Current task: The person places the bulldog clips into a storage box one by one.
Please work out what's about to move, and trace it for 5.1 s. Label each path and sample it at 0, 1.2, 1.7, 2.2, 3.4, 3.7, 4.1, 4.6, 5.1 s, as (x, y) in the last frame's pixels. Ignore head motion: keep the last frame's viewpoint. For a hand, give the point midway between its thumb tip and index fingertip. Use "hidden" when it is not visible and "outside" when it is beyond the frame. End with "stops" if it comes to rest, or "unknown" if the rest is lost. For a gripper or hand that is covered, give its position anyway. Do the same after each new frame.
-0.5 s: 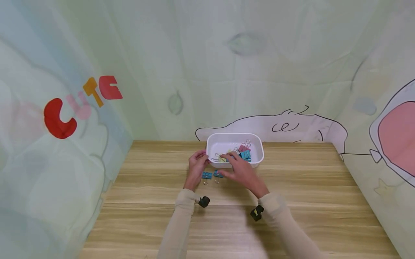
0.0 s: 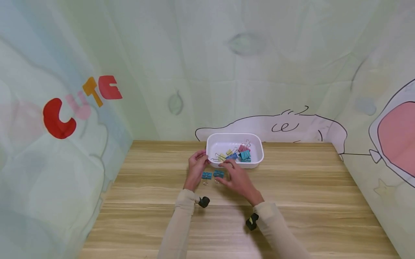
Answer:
teal bulldog clip: (219, 174) (220, 178) (225, 181) (225, 171) (226, 162) stops
right hand: (209, 172) (213, 177) (218, 180) (218, 172) (214, 148) (210, 155) (205, 165) (201, 176) (200, 177)

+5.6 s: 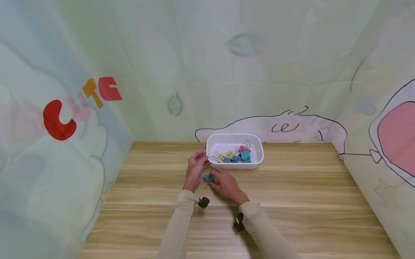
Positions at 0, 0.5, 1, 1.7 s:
teal bulldog clip: (209, 179) (215, 181) (218, 173) (226, 145)
right hand: (201, 180) (208, 181) (211, 174) (219, 148)

